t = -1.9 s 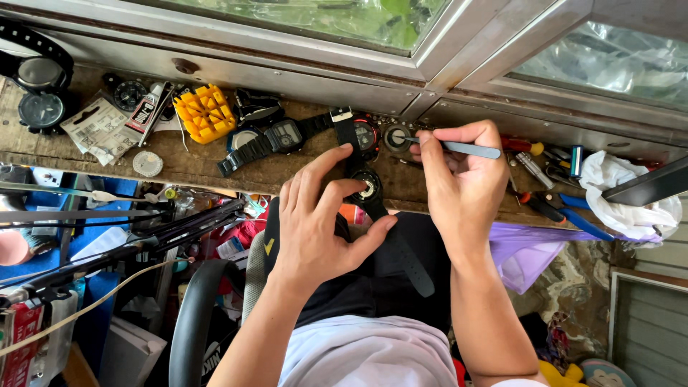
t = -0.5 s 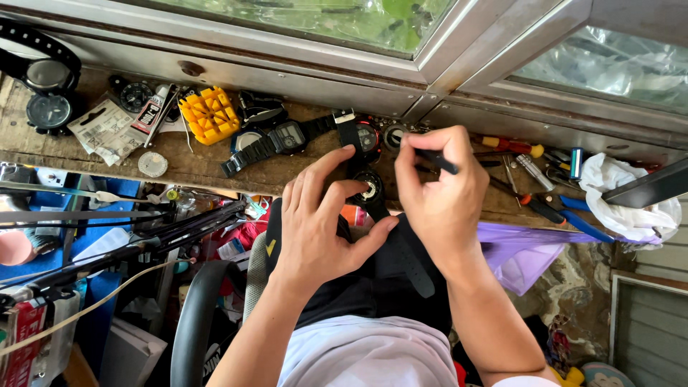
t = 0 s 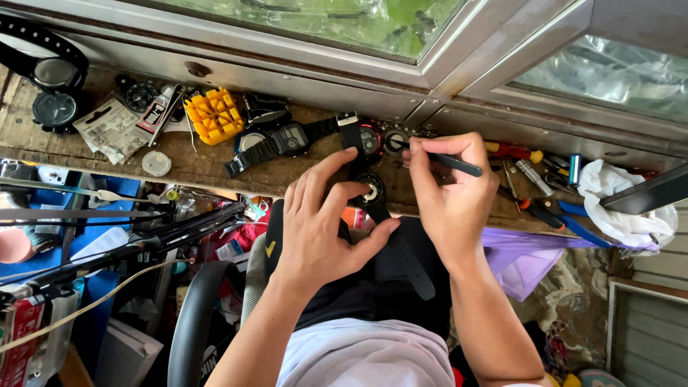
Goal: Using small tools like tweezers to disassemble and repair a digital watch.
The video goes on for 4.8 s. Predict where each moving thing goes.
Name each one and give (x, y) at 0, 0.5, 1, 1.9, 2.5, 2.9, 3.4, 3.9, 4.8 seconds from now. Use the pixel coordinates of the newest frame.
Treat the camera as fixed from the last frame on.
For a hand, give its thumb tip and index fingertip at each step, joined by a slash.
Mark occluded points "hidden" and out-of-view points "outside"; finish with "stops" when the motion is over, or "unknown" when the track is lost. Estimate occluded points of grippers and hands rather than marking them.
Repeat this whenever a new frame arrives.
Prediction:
black tweezers: (439, 158) (442, 161) (449, 163) (443, 155) (443, 142) (447, 145) (461, 161) (449, 168) (456, 169)
left hand: (397, 219)/(366, 192) (396, 218)/(366, 190) (396, 217)/(367, 191) (397, 219)/(369, 191) (398, 218)/(368, 191) (397, 217)/(366, 191) (397, 216)/(368, 177) (395, 216)/(380, 170) (396, 224)/(368, 164)
right hand: (415, 145)/(427, 151) (425, 151)/(435, 154) (423, 160)/(434, 160) (418, 157)/(426, 155) (418, 147)/(423, 147) (421, 147)/(433, 148) (436, 162)/(453, 162) (427, 169)/(442, 169) (422, 172)/(439, 169)

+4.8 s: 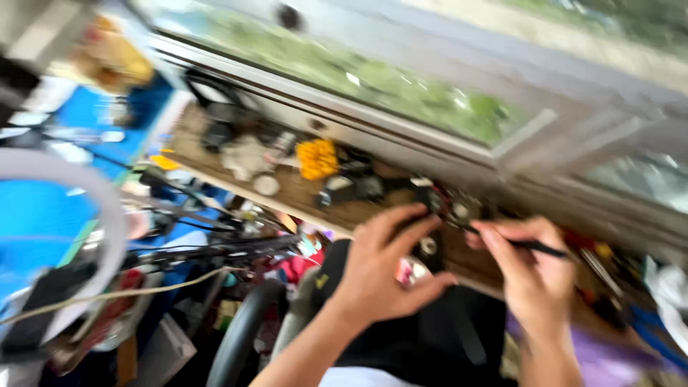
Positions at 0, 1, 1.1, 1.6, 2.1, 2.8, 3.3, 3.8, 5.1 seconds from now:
black tweezers: (514, 241) (505, 269) (502, 269) (487, 273) (483, 272) (481, 272) (483, 273) (484, 273) (500, 260)
left hand: (450, 274)/(435, 218) (453, 271)/(432, 245) (453, 268)/(432, 245) (453, 266)/(430, 244) (451, 266)/(430, 241) (451, 266)/(429, 241) (451, 267)/(428, 245) (453, 267)/(423, 254) (455, 269)/(422, 256)
right hand: (481, 237)/(498, 237) (485, 261)/(502, 267) (480, 262)/(498, 267) (462, 268)/(478, 270) (461, 269)/(477, 272) (459, 267)/(477, 271) (459, 268)/(476, 271) (459, 268)/(477, 271) (536, 261)/(541, 263)

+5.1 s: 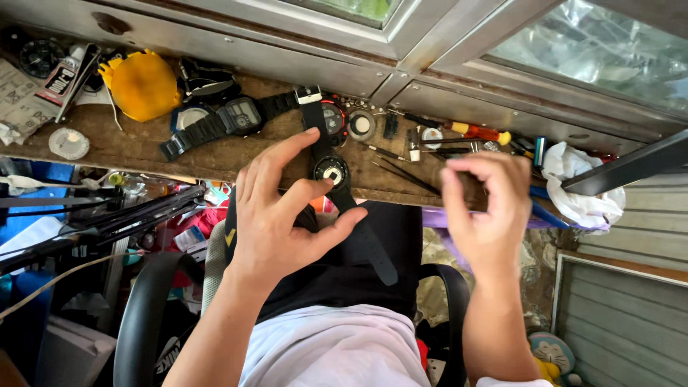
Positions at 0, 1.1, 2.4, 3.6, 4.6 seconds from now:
small dark precision screwdriver: (449, 151) (462, 165) (361, 184) (364, 185) (340, 186)
left hand: (363, 204)/(323, 197) (360, 206)/(317, 195) (355, 203)/(314, 199) (353, 200)/(309, 206) (347, 207)/(315, 202)
right hand: (446, 171)/(452, 172) (463, 168)/(465, 165) (358, 178)/(349, 181) (348, 184)/(347, 184) (360, 197)/(361, 207)

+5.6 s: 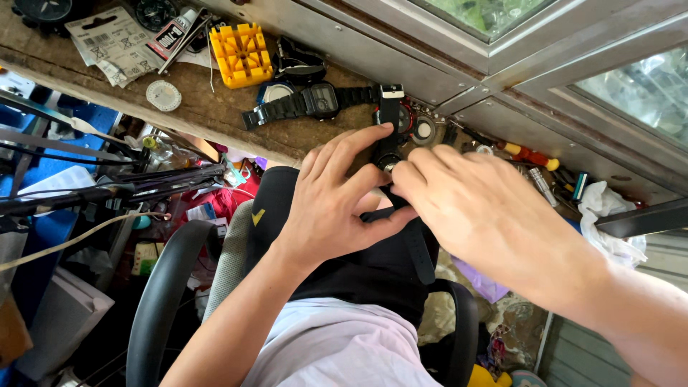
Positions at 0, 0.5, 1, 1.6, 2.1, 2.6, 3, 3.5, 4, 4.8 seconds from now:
black wristwatch with rubber strap: (388, 167) (388, 162) (391, 163) (394, 162) (398, 161) (406, 168) (419, 167) (410, 173) (405, 174) (400, 198)
round metal watch case back: (424, 130) (424, 130) (424, 130) (424, 130) (424, 130) (424, 130) (424, 130) (422, 129) (445, 144) (492, 173)
left hand: (416, 200)/(384, 186) (416, 200)/(383, 188) (399, 196)/(388, 181) (402, 193)/(390, 185) (419, 202)/(386, 190) (429, 205)/(405, 185) (419, 177)/(407, 174) (412, 169)/(386, 145) (410, 167)/(397, 160) (396, 183)/(409, 180)
right hand: (442, 197)/(425, 203) (432, 195)/(424, 200) (416, 179)/(426, 188) (403, 181)/(428, 175) (404, 184)/(418, 182) (486, 165)/(490, 155) (494, 162)/(498, 150) (422, 149)/(438, 120) (458, 130)/(462, 127) (532, 201)/(545, 191)

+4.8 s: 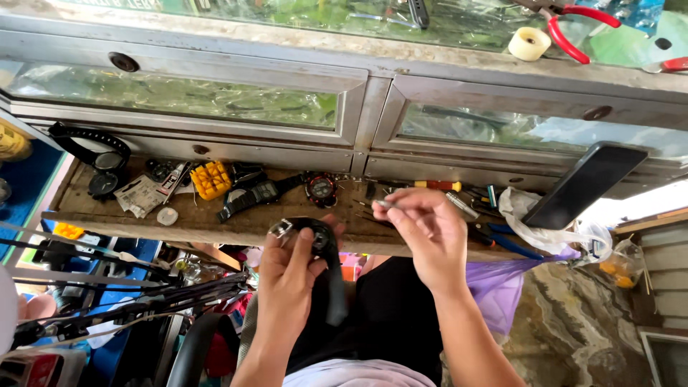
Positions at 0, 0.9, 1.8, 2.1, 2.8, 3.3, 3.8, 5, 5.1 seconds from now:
black wristwatch with rubber strap: (317, 239) (332, 247) (344, 242) (347, 243) (350, 237) (335, 202) (354, 165) stops
round metal watch case back: (383, 205) (364, 246) (352, 245) (349, 245) hidden hidden hidden hidden hidden
left hand: (307, 228)/(323, 226) (333, 251)/(333, 226) (335, 262)/(344, 223) (344, 262)/(343, 221) (331, 248)/(350, 213) (320, 204)/(338, 183) (345, 161)/(358, 139) (335, 161)/(353, 137) (331, 163)/(350, 141)
right hand: (397, 214)/(401, 204) (371, 258)/(377, 220) (360, 248)/(364, 243) (348, 249)/(357, 244) (362, 247)/(366, 228) (352, 223)/(356, 201) (367, 192)/(376, 174) (357, 177)/(365, 162) (353, 181)/(366, 171)

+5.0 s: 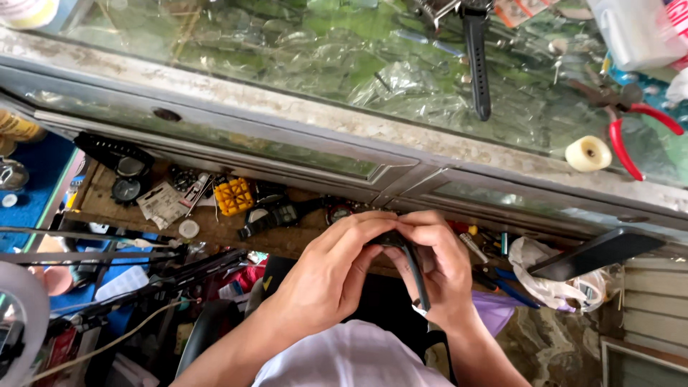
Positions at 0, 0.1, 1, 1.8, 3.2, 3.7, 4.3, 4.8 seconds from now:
black wristwatch with rubber strap: (391, 239) (391, 243) (373, 297) (397, 278) (341, 217) (355, 221) (363, 244) (381, 273)
left hand: (376, 250)/(397, 226) (372, 249)/(393, 229) (355, 309)/(352, 296) (381, 292)/(387, 253) (329, 235)/(346, 216) (335, 242)/(340, 224) (281, 259)/(345, 234) (372, 281)/(366, 260)
right hand: (389, 246)/(400, 233) (386, 252)/(400, 243) (370, 305)/(361, 279) (405, 280)/(399, 258) (451, 243)/(374, 193) (372, 232)/(358, 190) (392, 249)/(383, 219) (393, 291)/(391, 264)

